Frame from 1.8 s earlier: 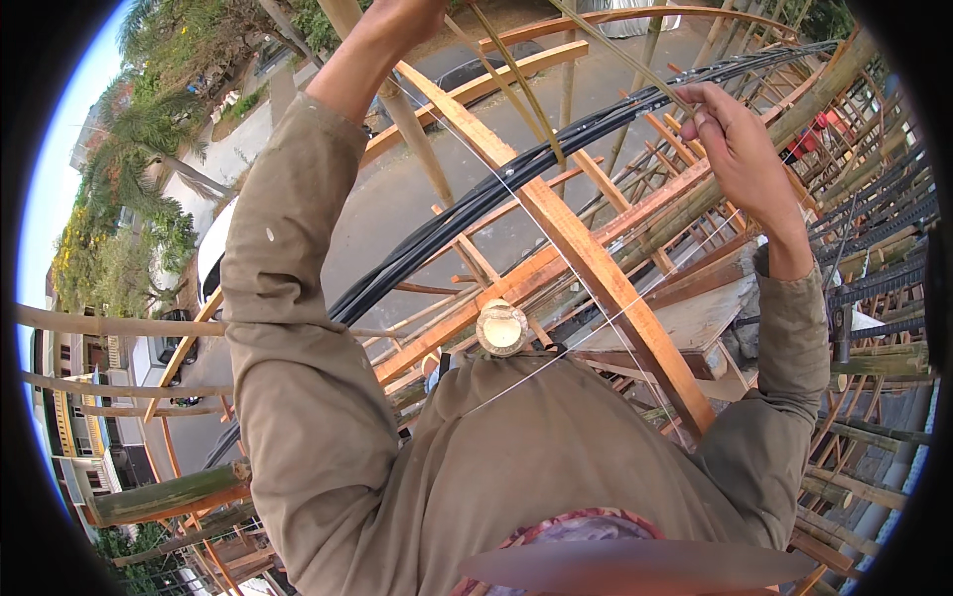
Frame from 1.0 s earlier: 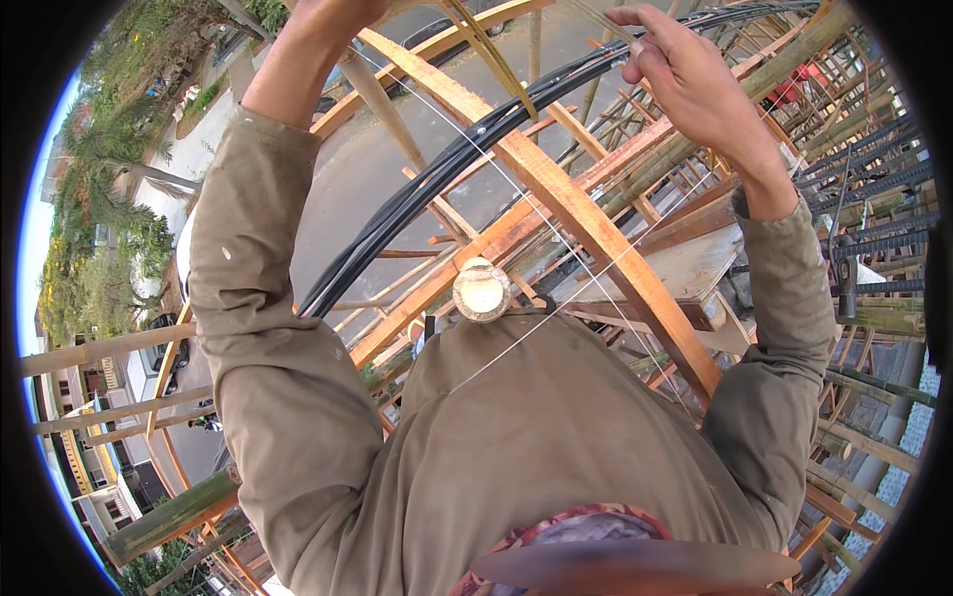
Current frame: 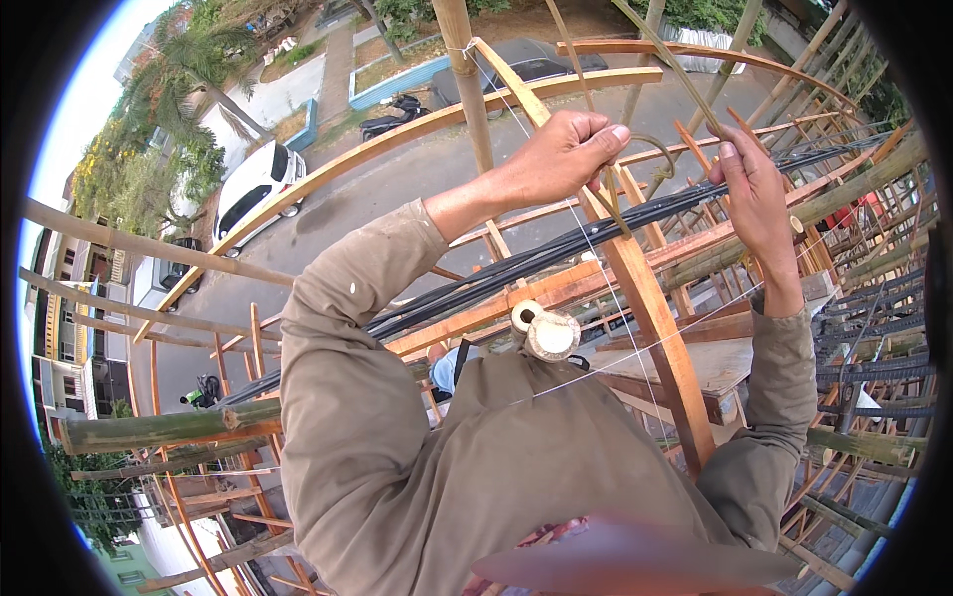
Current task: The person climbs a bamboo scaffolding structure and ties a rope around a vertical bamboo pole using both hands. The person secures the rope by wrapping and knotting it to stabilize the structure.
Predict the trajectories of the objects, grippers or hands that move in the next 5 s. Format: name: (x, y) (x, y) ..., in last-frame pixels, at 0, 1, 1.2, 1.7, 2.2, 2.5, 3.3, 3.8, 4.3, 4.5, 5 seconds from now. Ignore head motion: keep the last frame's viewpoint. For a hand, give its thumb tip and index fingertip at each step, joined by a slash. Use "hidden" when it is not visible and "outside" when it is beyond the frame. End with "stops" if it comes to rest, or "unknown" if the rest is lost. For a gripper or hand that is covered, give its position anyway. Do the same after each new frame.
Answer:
olive-yellow flat strap: (612, 191) (605, 162) (606, 160) (602, 125) (606, 146) outside stops
white string: (593, 250) (593, 250) (593, 250) (593, 250) (593, 250) (593, 250) (504, 104) (486, 76) (452, 49) stops
left hand: (629, 130)/(605, 167) (571, 104)/(572, 124) (588, 104)/(572, 121) (606, 95)/(592, 111) (489, 91)/(486, 105) (488, 93)/(487, 101) (477, 52)/(472, 52) (466, 41)/(469, 46) (444, 55)/(449, 58) (453, 37)/(455, 42) (430, 53)/(436, 56)
right hand: (729, 150)/(715, 135) (677, 155)/(671, 130) (657, 155)/(652, 130) (612, 178)/(612, 157) (640, 197)/(643, 186) (641, 175)/(649, 169) (507, 132)/(510, 129) (492, 103)/(499, 103) (483, 65)/(487, 65) (485, 73)/(487, 75) (480, 66)/(486, 68)

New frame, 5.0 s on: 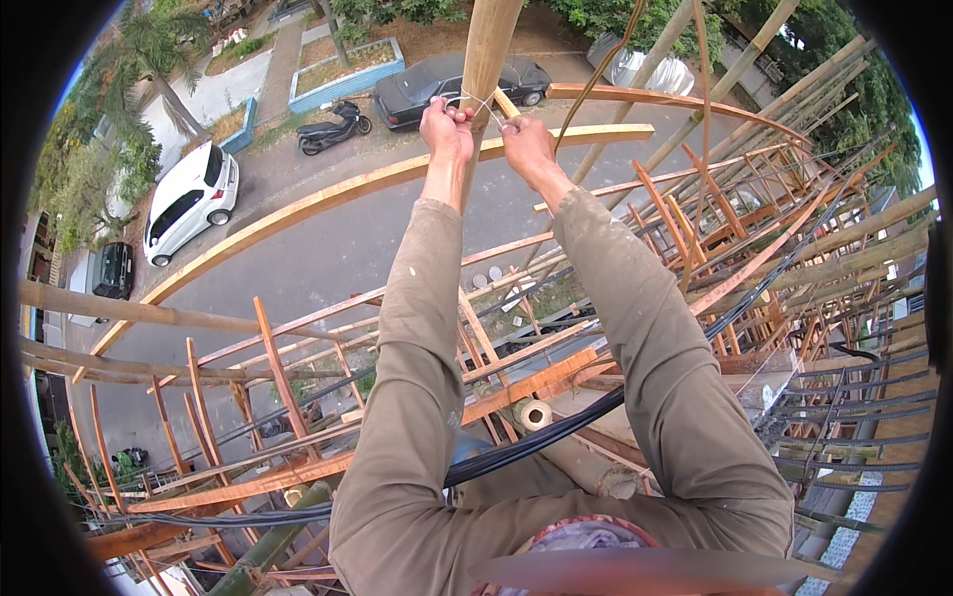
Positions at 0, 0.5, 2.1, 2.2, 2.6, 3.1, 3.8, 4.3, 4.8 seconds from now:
white string: (476, 101) (479, 131) (503, 176) (501, 170) (506, 159) (619, 208) (772, 515) outside (591, 554)
left hand: (436, 95)/(444, 101) (464, 105)/(475, 104) (444, 91)/(459, 92) (445, 91)/(460, 92) (485, 95)/(501, 106) (500, 142)/(516, 165) (603, 356)/(590, 352) (657, 431)/(664, 417) (668, 442)/(656, 445)
right hand: (502, 128)/(505, 129) (480, 163)/(486, 165) (528, 211)/(527, 214) (528, 209)/(526, 213) (487, 211)/(477, 214) (670, 246)/(649, 228) (826, 543)/(820, 537) unknown

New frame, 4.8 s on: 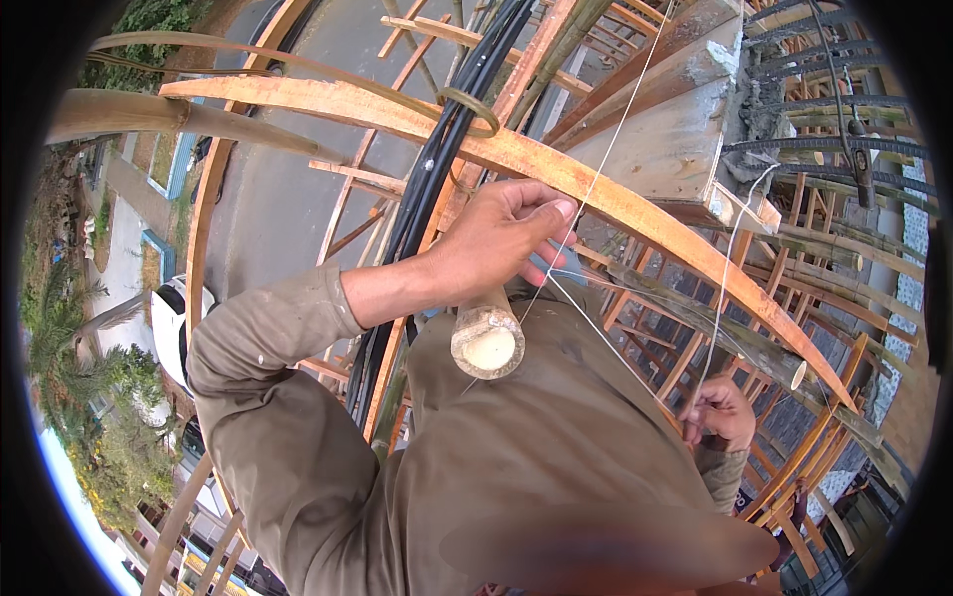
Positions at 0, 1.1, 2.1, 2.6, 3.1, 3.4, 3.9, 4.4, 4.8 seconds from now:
olive-yellow flat strap: (380, 89) (380, 89) (383, 57) outside outside hidden hidden hidden hidden
white string: (625, 362) (600, 333) hidden hidden hidden hidden hidden hidden hidden
bundle of black cables: (438, 156) (438, 156) (438, 156) (438, 156) (415, 168) (405, 184) (49, 363) hidden hidden
left hand: (566, 207)/(571, 214) (563, 225)/(553, 237) (326, 133)/(335, 142) (362, 115)/(371, 109) (389, 105)/(383, 92) (439, 156)/(424, 160) (304, 58)/(267, 58) unknown
right hand: (693, 416)/(687, 420) (678, 384)/(674, 378) (454, 104)/(450, 113) outside/(374, 4) outside unknown

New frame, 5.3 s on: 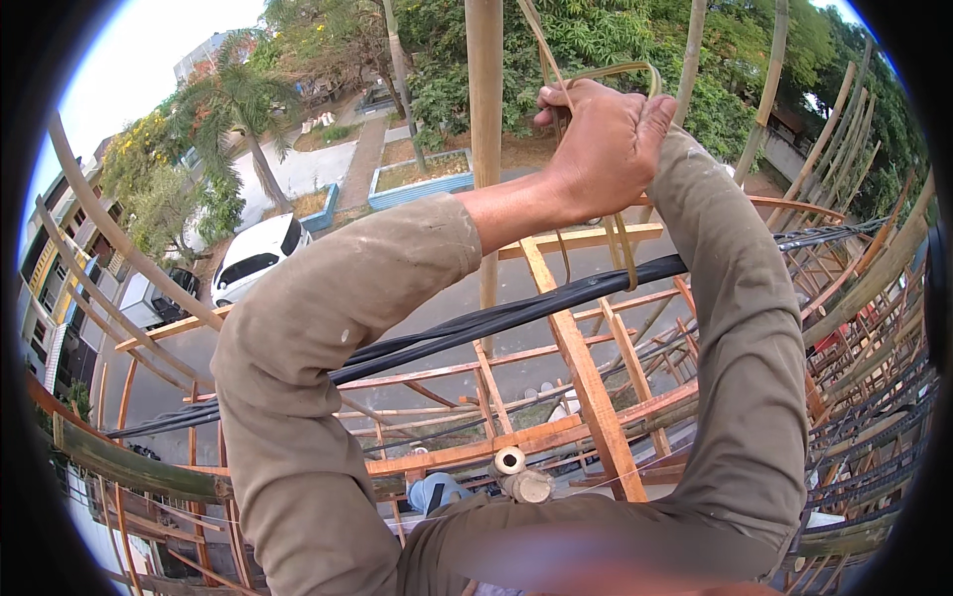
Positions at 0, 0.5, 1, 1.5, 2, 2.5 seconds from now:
olive-yellow flat strap: (652, 82) (682, 87) (609, 225) (613, 228) (653, 186) (607, 220)
left hand: (671, 97)/(644, 141) (687, 112)/(646, 154) (634, 92)/(617, 144) (625, 89)/(615, 142) (611, 83)/(607, 138) (599, 89)/(592, 139)
right hand: (556, 91)/(551, 92) (697, 12)/(677, 18) outside/(750, 26) (776, 172)/(734, 165) (698, 318)/(663, 310) (615, 317)/(593, 328)

